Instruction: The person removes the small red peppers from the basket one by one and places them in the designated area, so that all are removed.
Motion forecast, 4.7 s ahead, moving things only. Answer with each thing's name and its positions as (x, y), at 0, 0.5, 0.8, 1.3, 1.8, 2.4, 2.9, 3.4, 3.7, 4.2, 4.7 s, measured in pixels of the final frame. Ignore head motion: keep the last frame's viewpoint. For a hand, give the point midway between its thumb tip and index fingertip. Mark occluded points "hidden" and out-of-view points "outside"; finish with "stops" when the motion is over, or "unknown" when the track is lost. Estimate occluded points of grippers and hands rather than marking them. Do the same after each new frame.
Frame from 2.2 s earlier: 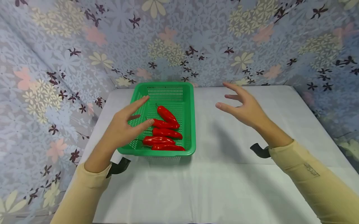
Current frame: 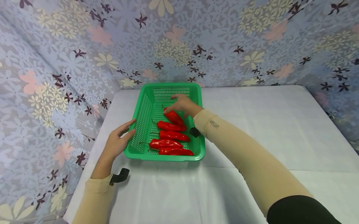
red pepper: (174, 117) (170, 116) (166, 116) (168, 114) (165, 107) (178, 92) (220, 88) (229, 109) (228, 113) (225, 113) (217, 113)
right hand: (172, 105) (172, 109) (170, 112) (169, 111) (165, 105) (178, 89) (221, 83) (231, 105) (231, 109) (231, 105) (234, 95)

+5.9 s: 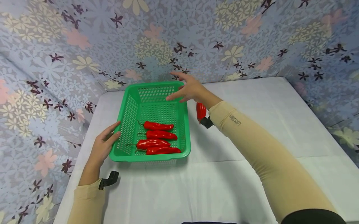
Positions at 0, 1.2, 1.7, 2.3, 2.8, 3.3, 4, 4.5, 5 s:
red pepper: (158, 126) (158, 126) (152, 125) (149, 120) (145, 113) (154, 101) (197, 84) (211, 99) (213, 108)
right hand: (173, 86) (156, 117) (154, 120) (152, 118) (148, 111) (158, 99) (201, 82) (217, 97) (219, 106)

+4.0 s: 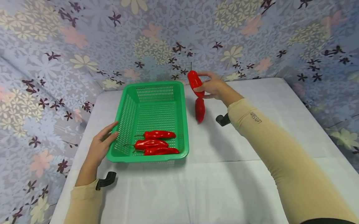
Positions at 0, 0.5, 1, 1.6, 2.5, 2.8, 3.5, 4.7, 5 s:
red pepper: (196, 84) (210, 100) (211, 108) stops
red pepper: (159, 135) (159, 135) (159, 135) (159, 135) (159, 135) (159, 135) (159, 135) (155, 135) (150, 129)
right hand: (200, 82) (216, 97) (218, 107) (217, 86) (185, 84) (168, 92) (149, 116) (149, 132) (144, 124)

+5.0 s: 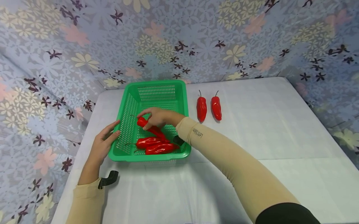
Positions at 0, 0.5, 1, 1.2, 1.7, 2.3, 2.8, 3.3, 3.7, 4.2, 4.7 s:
red pepper: (151, 128) (150, 116) (173, 102) (186, 96) (221, 91) (226, 104) (228, 109) stops
right hand: (146, 123) (146, 107) (170, 91) (185, 85) (220, 81) (228, 93) (229, 100) (234, 78) (229, 73) (211, 74) (179, 84)

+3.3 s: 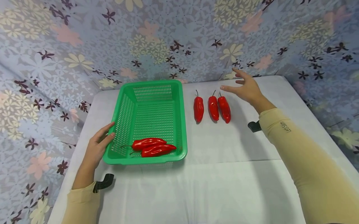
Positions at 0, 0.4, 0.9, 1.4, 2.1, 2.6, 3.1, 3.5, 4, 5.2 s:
red pepper: (148, 144) (148, 144) (148, 144) (148, 144) (148, 144) (148, 144) (147, 144) (147, 143) (139, 126) (194, 93)
right hand: (231, 77) (225, 72) (207, 74) (174, 85) (139, 115) (139, 132) (142, 139) (142, 138) (137, 121) (196, 85)

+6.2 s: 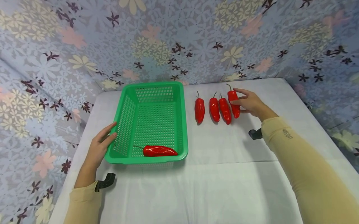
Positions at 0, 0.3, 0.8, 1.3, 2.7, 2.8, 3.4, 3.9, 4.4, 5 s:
red pepper: (234, 104) (233, 109) (239, 109) stops
red pepper: (159, 151) (159, 151) (159, 151) (159, 151) (159, 151) (159, 151) (159, 151) (154, 151) (151, 135) (151, 116)
right hand: (236, 95) (236, 102) (240, 87) (232, 76) (150, 116) (147, 118) (145, 140) (145, 148) (144, 129) (149, 106)

